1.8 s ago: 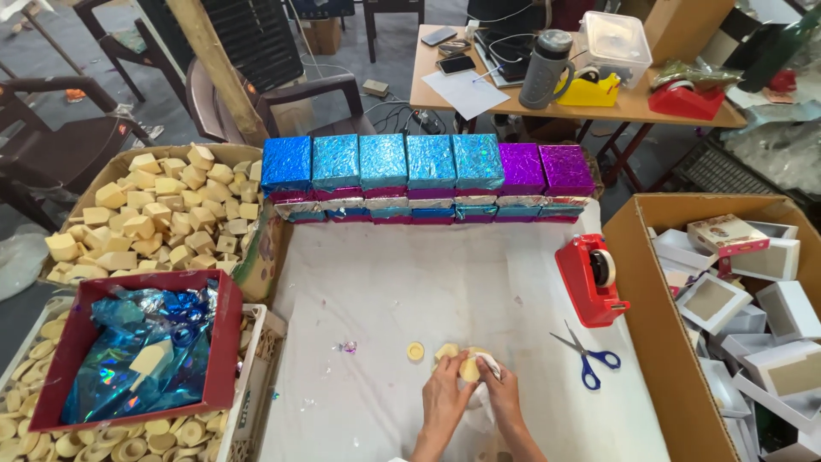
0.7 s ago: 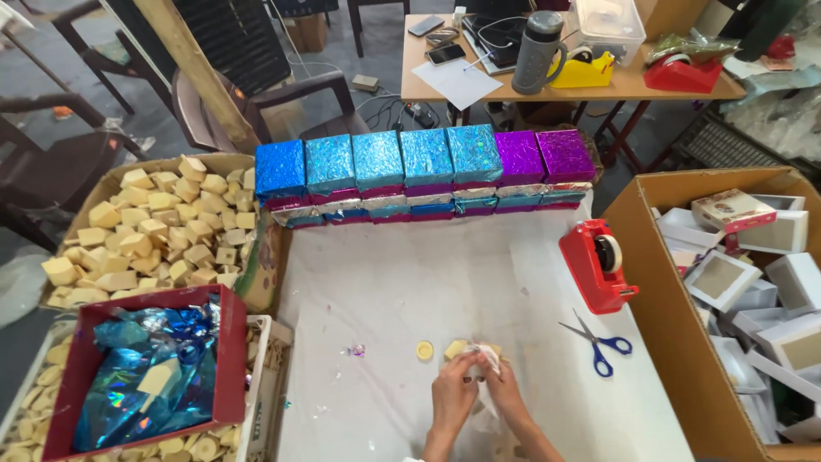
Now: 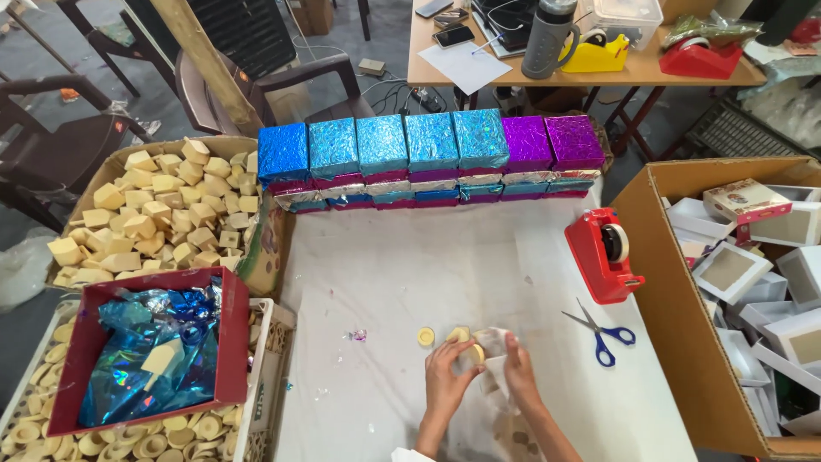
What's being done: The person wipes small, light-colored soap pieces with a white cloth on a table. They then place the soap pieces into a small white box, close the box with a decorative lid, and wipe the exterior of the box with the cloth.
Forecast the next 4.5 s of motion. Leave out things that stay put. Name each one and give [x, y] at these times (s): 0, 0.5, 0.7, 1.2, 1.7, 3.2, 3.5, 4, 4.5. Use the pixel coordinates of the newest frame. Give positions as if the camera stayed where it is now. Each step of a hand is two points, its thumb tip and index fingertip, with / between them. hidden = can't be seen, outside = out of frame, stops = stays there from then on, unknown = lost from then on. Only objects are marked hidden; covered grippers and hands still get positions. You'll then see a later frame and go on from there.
left hand: [483, 369]/[473, 342] [480, 370]/[474, 342] [482, 373]/[458, 325] [471, 360]/[471, 330] [472, 362]/[465, 335] [478, 362]/[467, 335] [476, 358]/[472, 332] [479, 362]/[477, 336] [478, 352]/[470, 329]
right hand: [510, 333]/[490, 338] [481, 340]/[478, 343] [481, 341]/[485, 341] [485, 338]/[475, 338] [475, 346]/[477, 350] [478, 348]/[479, 344] [478, 346]/[481, 338] [485, 351]/[485, 344] [490, 335]/[486, 334]

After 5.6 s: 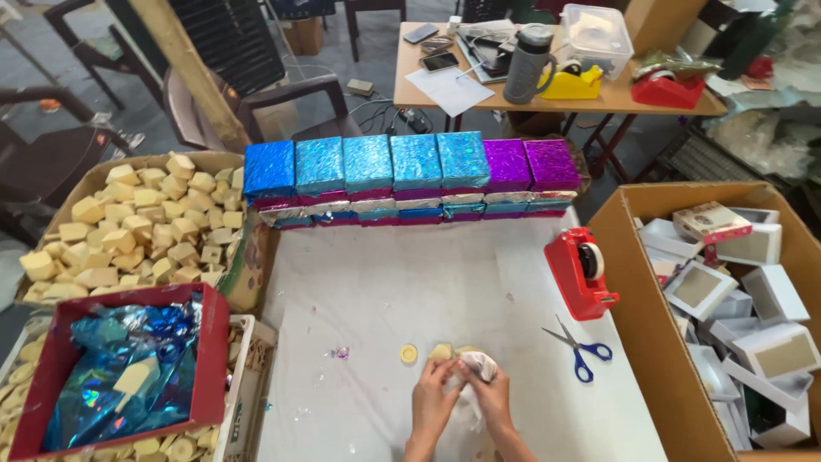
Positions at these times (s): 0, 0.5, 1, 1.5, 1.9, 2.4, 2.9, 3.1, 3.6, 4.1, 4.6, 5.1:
right hand: [463, 365]/[466, 362] [468, 357]/[457, 359] [466, 356]/[468, 351] [462, 356]/[461, 358] [470, 350]/[468, 349] [471, 355]/[468, 352] [478, 357]/[480, 346] [477, 358]/[462, 366] [469, 356]/[458, 357] [471, 366]/[465, 363] [467, 361]/[474, 359] [464, 371]/[475, 364]

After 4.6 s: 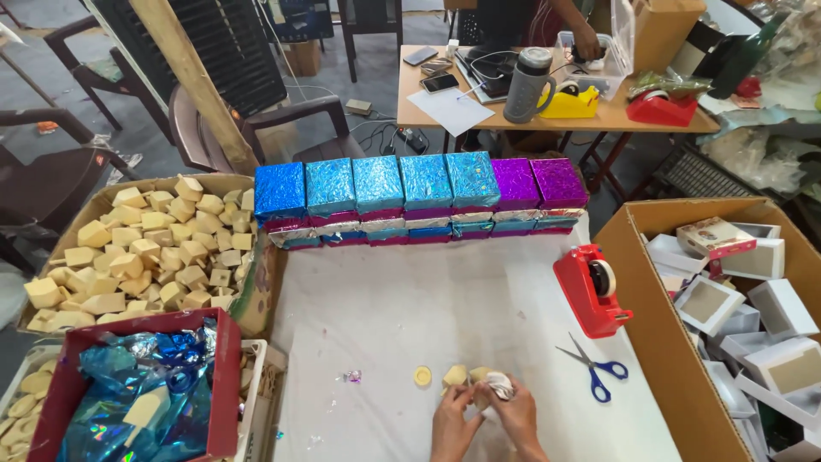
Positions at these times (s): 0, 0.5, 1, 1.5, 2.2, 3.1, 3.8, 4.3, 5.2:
white cloth: [498, 385] [496, 395] [536, 439] [465, 454] [422, 450] [780, 421] [752, 384] [808, 403] outside
small round cream soap piece: [481, 397] [471, 406] [429, 375] [445, 367] stops
small white box: [789, 367] [789, 367] [789, 367] [789, 367] [789, 367] [789, 367] [798, 369] outside [474, 443]
left hand: [484, 417]/[479, 384] [482, 422]/[472, 398] [435, 384]/[425, 367] outside/[387, 453] outside/[424, 455] [541, 434]/[537, 426] [552, 439]/[548, 426] [572, 426]/[568, 416] [429, 450]/[431, 444]
right hand: [481, 384]/[487, 381] [479, 394]/[489, 387] [534, 423]/[535, 419] [460, 449]/[459, 449] outside/[430, 443] [786, 405]/[794, 417] [766, 376]/[758, 348] [807, 390]/outside outside/[484, 449]

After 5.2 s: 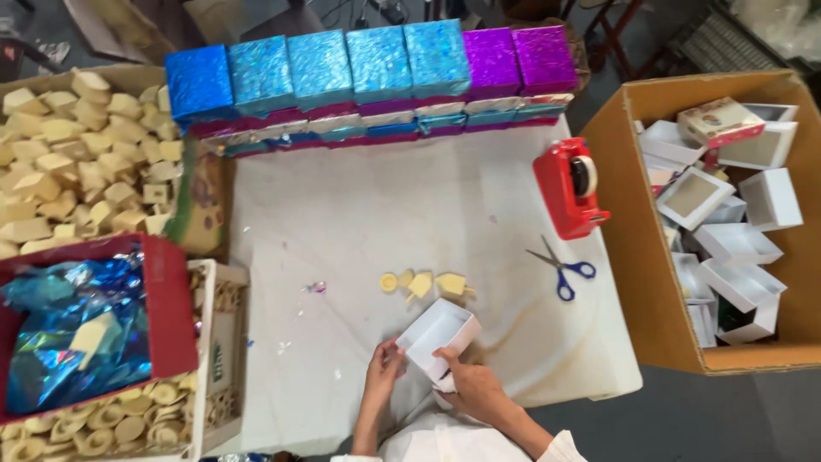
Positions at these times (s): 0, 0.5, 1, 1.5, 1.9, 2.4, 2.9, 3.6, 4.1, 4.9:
white cloth: [445, 384] [434, 375] [517, 379] [566, 403] [560, 302] [424, 323] [460, 310] [434, 303] [431, 316] [431, 307]
small white box: [439, 338] [436, 326] [439, 320] [439, 320] [439, 320] [445, 320] [441, 311] [438, 311] [441, 309] [451, 309]
left hand: [395, 346]/[399, 340] [394, 320]/[392, 307] [413, 379]/[382, 340] [366, 411]/[334, 384] [355, 379]/[328, 360] [443, 353]/[432, 316] [440, 343]/[400, 302] [439, 341]/[404, 306] [439, 342]/[406, 307] [442, 342]/[407, 294]
right hand: [438, 388]/[440, 350] [438, 368]/[442, 343] [522, 367]/[549, 335] [570, 390]/[587, 359] [553, 301]/[561, 296] [434, 329]/[437, 311] [462, 319]/[476, 299] [446, 313]/[454, 295] [445, 319]/[439, 303] [435, 327]/[422, 309]

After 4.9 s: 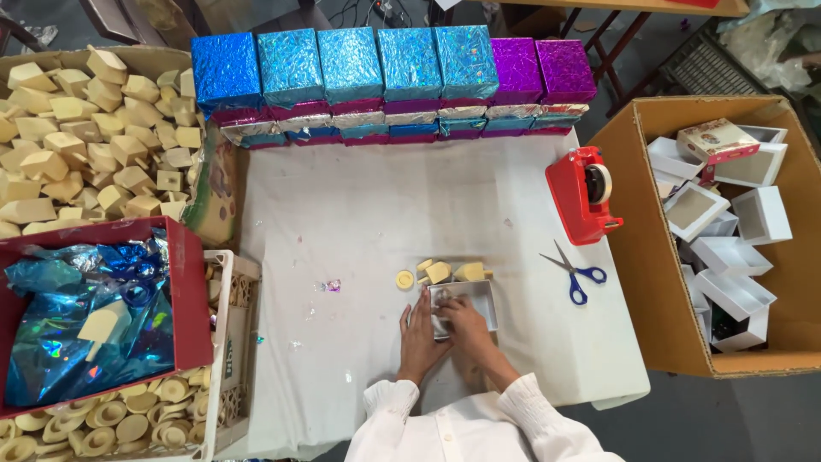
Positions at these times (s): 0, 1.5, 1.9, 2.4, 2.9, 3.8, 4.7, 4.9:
white cloth: [445, 305] [456, 312] [449, 310] [442, 310] [468, 314] [447, 312] [462, 317] [442, 315]
right hand: [448, 325]/[436, 308] [469, 307]/[472, 293] [458, 309]/[458, 289] [450, 319]/[438, 311] [474, 316]/[469, 312] [457, 316]/[443, 290] [472, 316]/[459, 314] [450, 319]/[437, 312]

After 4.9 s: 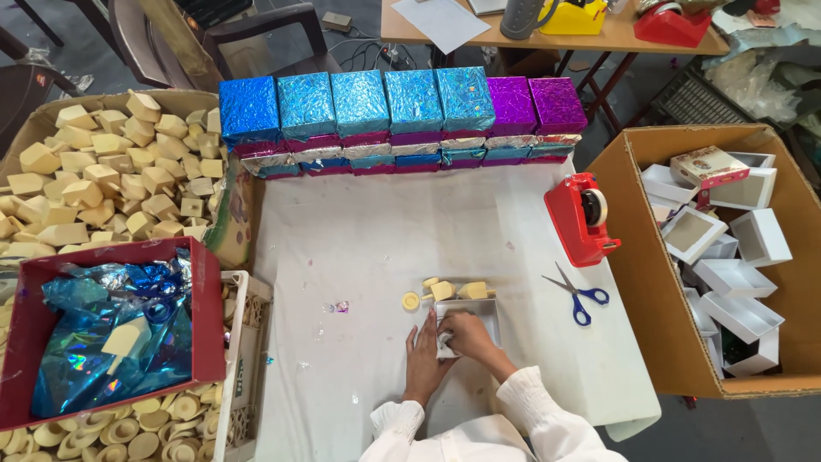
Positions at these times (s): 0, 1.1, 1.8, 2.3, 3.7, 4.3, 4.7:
white cloth: [445, 339] [450, 337] [464, 340] [448, 331] hidden [447, 339] [470, 316]
right hand: [453, 342]/[441, 336] [456, 343]/[445, 337] [465, 347]/[460, 346] [461, 337]/[439, 312] [471, 333]/[474, 331] [443, 332]/[441, 324] [465, 329]/[462, 311]

